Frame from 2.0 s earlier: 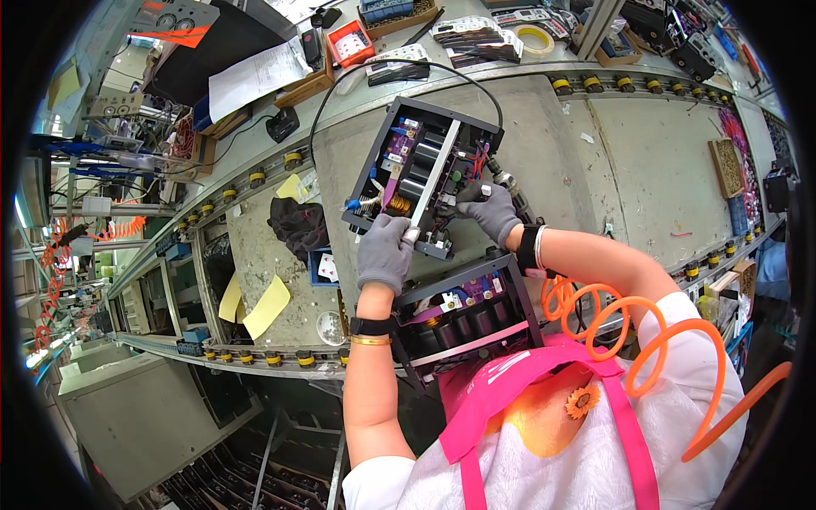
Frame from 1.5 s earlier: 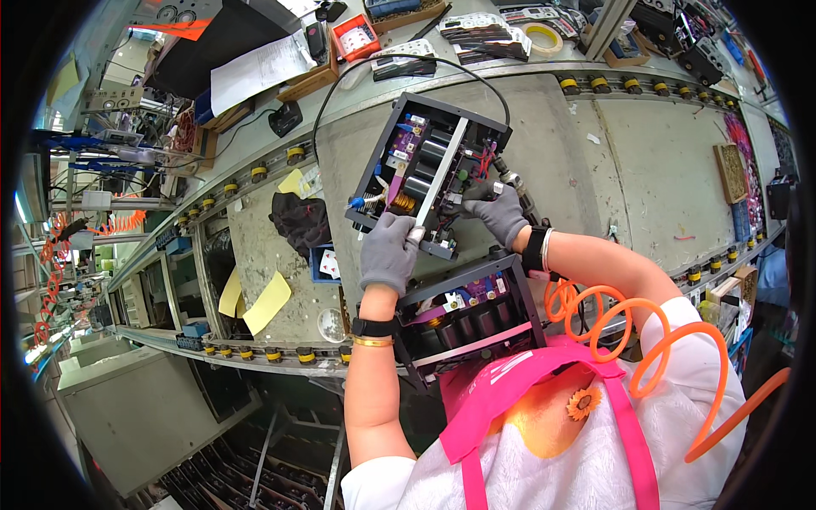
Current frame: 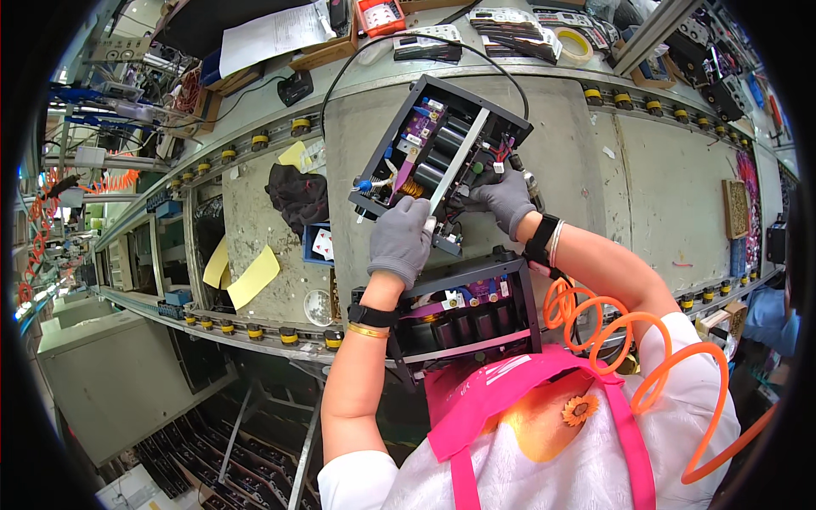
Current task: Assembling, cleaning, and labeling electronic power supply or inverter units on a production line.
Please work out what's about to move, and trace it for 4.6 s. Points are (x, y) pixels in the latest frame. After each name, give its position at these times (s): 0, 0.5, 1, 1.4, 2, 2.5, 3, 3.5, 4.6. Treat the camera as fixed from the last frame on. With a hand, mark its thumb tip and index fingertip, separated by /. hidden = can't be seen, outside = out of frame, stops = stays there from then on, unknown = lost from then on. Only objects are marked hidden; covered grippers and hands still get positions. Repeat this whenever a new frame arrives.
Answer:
open black inverter unit with power cord: (440, 158) (406, 167) (405, 166) (420, 170) (418, 173) (420, 172) (431, 171) (436, 182) (436, 182)
pneumatic screwdriver with orange coiled hose: (529, 186) (529, 186) (529, 186) (529, 186) (529, 186) (529, 186) (529, 186) (529, 186) (673, 365)
left hand: (429, 217)/(426, 208) (431, 221)/(413, 217) (428, 208)/(409, 195) (428, 223)/(413, 205) (431, 221)/(415, 207) (429, 224)/(417, 204) (435, 222)/(425, 207) (433, 227)/(417, 201) (572, 409)/(572, 364)
right hand: (472, 191)/(472, 181) (451, 181)/(446, 166) (458, 187)/(443, 170) (463, 229)/(449, 235) (445, 231)/(447, 229) (441, 233)/(444, 231) (442, 250)/(446, 247) (560, 191)/(546, 177) (719, 377)/(718, 287)

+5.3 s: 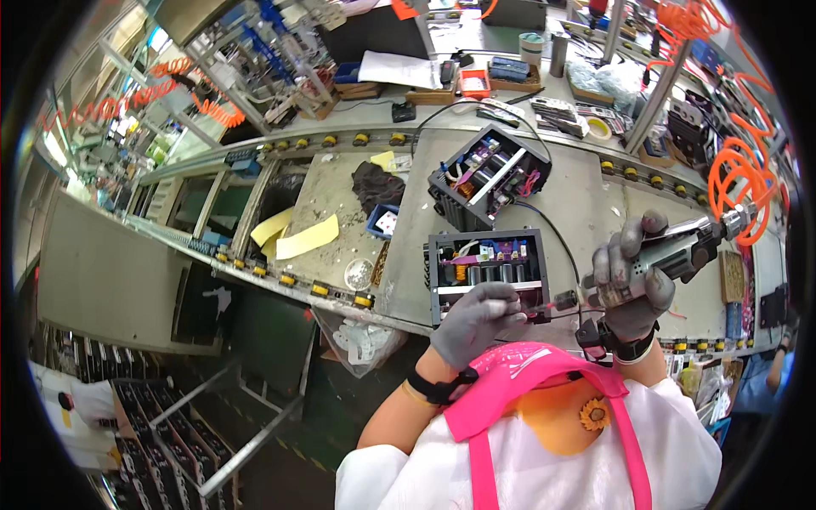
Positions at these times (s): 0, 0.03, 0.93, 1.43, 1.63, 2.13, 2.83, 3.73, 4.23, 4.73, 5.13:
open black inverter unit with power cord: (491, 176) (491, 176) (491, 176) (491, 176) (491, 176) (491, 176) (488, 177) (533, 186) (536, 185) (532, 190) (530, 192)
pneumatic screwdriver with orange coiled hose: (653, 263) (660, 264) (689, 294) (673, 295) (671, 296) (710, 266) (749, 142) (607, 80) (608, 94) (583, 124) (568, 129)
left hand: (510, 314)/(521, 294) (506, 313)/(518, 295) (531, 270)/(535, 288) (516, 259)/(521, 275) (523, 256)/(529, 274) (505, 265)/(504, 243) (503, 188)/(484, 169) (497, 168)/(487, 165) (528, 173)/(523, 169) stops
right hand: (652, 279)/(645, 213) (652, 280)/(648, 213) (617, 309)/(629, 250) (612, 312)/(614, 250) (611, 313)/(611, 247) (646, 280)/(666, 217) (733, 248)/(759, 198) (592, 116)/(604, 82) (588, 124)/(597, 94) (555, 147)/(558, 119) (545, 148)/(546, 123)

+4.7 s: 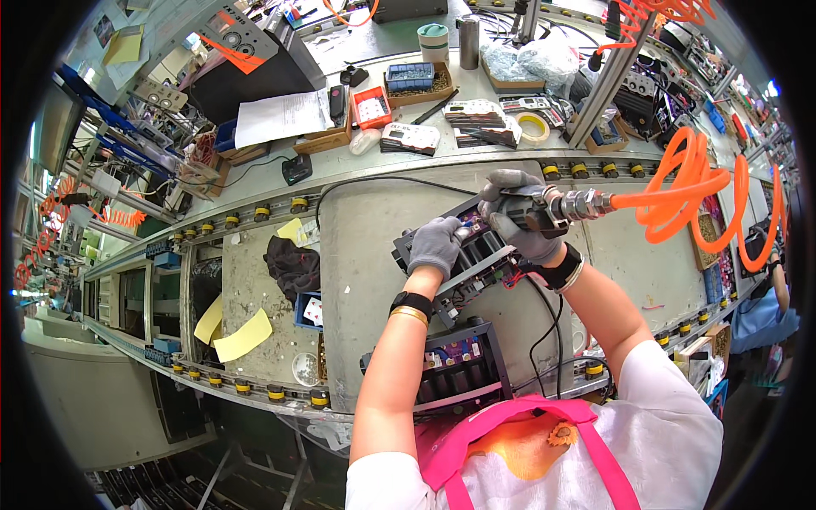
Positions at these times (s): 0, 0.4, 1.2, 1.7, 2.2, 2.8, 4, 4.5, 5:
pneumatic screwdriver with orange coiled hose: (535, 212) (511, 212) (513, 166) (497, 166) (647, 267) (664, 401) hidden (656, 386) (656, 386)
left hand: (465, 228)/(458, 226) (462, 234)/(458, 227) (445, 223)/(439, 216) (447, 214)/(442, 210) (388, 319)/(381, 294) (366, 400)/(358, 379) (422, 391)/(417, 370) (433, 415)/(421, 399) (413, 322)/(396, 305)
right hand: (492, 219)/(491, 178) (478, 218)/(474, 182) (479, 187)/(479, 162) (466, 188)/(467, 169) (583, 262)/(593, 221) (641, 384)/(654, 376) (619, 482)/(617, 484) (622, 475)/(630, 468) (676, 348)/(708, 303)

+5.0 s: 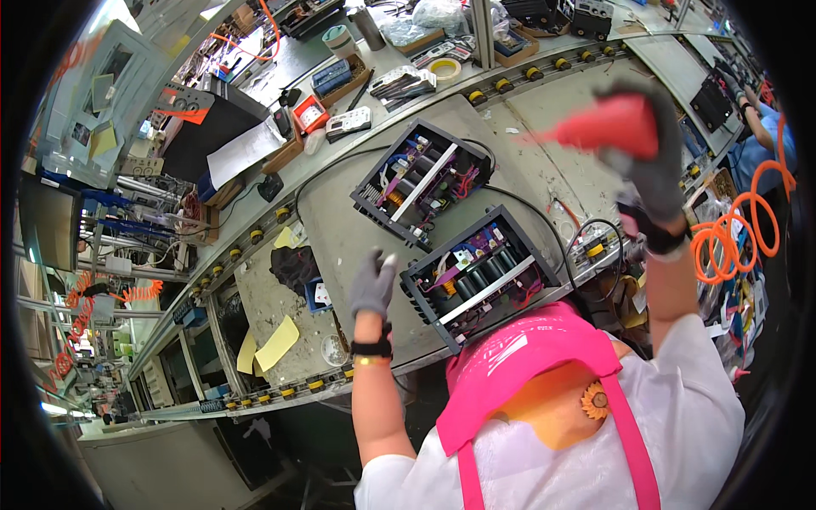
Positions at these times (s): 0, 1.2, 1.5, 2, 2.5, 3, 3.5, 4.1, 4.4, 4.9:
open black inverter unit with power cord: (422, 182) (416, 177) (416, 181) (417, 176) (417, 172) (418, 174) (406, 160) stops
red glue squeeze bottle: (609, 129) (393, 172) (427, 137) (507, 139) (502, 145) (512, 142) (456, 159) (455, 149) (454, 137) (421, 158)
left hand: (393, 257)/(380, 253) (425, 250)/(395, 237) (427, 253)/(398, 237) (418, 253)/(399, 233) (421, 248)/(398, 230) (424, 251)/(399, 233) (401, 223)/(390, 216) (402, 221)/(390, 213) (395, 220)/(386, 215) (400, 216)/(391, 213)
right hand: (605, 152)/(609, 96) (392, 183)/(384, 156) (425, 153)/(428, 122) (505, 146)/(512, 122) (500, 152)/(508, 127) (510, 147)/(517, 127) (454, 171)/(451, 141) (450, 159)/(451, 130) (449, 146)/(454, 115) (414, 172)/(413, 138)

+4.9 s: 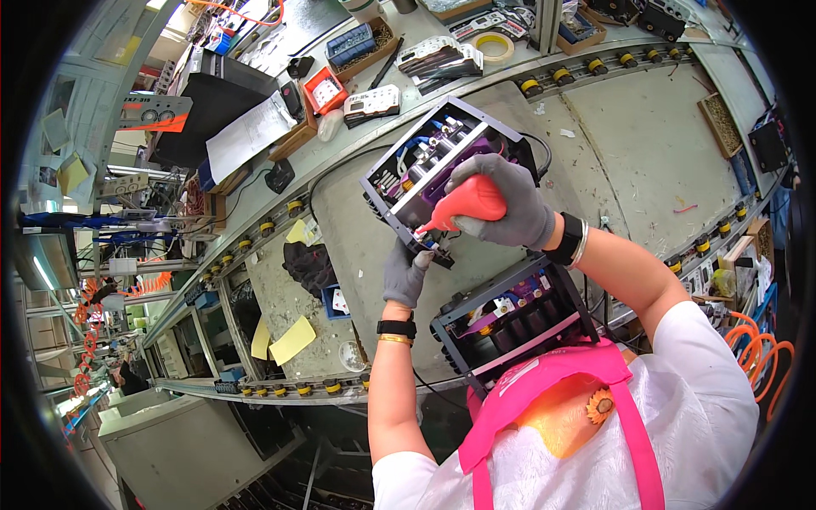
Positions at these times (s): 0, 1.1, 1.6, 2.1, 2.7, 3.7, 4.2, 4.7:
open black inverter unit with power cord: (444, 176) (430, 169) (432, 169) (432, 168) (406, 151) stops
red glue squeeze bottle: (468, 205) (443, 202) (466, 196) (467, 206) (517, 189) (484, 197) (512, 355) (494, 346)
left hand: (432, 250)/(419, 233) (365, 213)/(372, 204) (360, 217)/(367, 201) (365, 204)/(379, 200) (341, 237)/(377, 241) (485, 387)/(475, 370) (488, 369)/(482, 347) (507, 380)/(484, 346)
right hand: (458, 223)/(459, 177) (444, 217)/(436, 186) (460, 217)/(456, 178) (467, 223)/(459, 186) (515, 200)/(512, 169) (481, 211)/(480, 179) (524, 363)/(518, 352) (502, 353)/(491, 345)

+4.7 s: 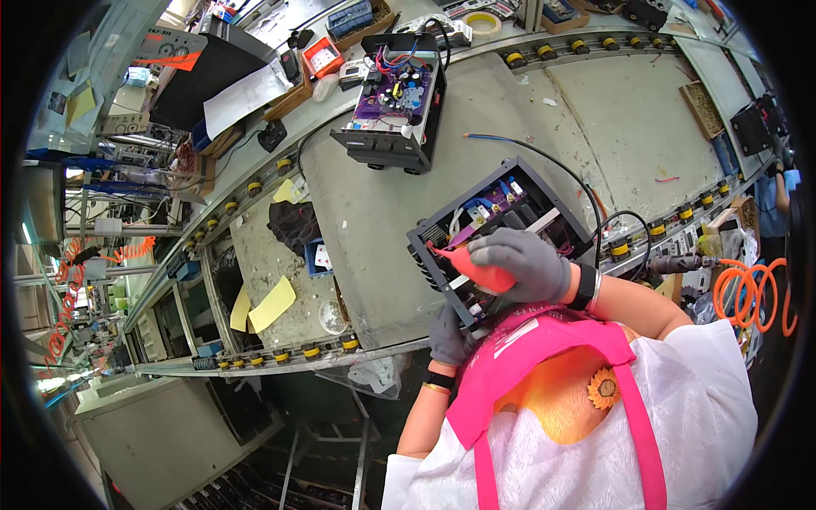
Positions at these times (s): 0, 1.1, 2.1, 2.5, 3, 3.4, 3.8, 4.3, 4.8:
open black inverter unit with power cord: (500, 242) (500, 218) (497, 218) (493, 216) (491, 221) (489, 218) (494, 206) (499, 201) (491, 202)
red glue squeeze bottle: (479, 268) (603, 214) (570, 242) (555, 243) (516, 257) (517, 262) (511, 270) (490, 267) (507, 267)
left hand: (493, 330)/(468, 297) (470, 320)/(451, 292) (468, 317)/(451, 287) (468, 317)/(450, 285) (469, 317)/(453, 288) (466, 313)/(449, 282) (434, 288)/(427, 257) (422, 282)/(417, 252) (421, 277)/(418, 252)
right hand: (488, 280)/(476, 262) (600, 226)/(616, 187) (566, 255)/(578, 213) (551, 258)/(556, 219) (511, 276)/(514, 228) (510, 280)/(512, 234) (517, 287)/(517, 259) (492, 281)/(487, 258) (505, 283)/(507, 250)

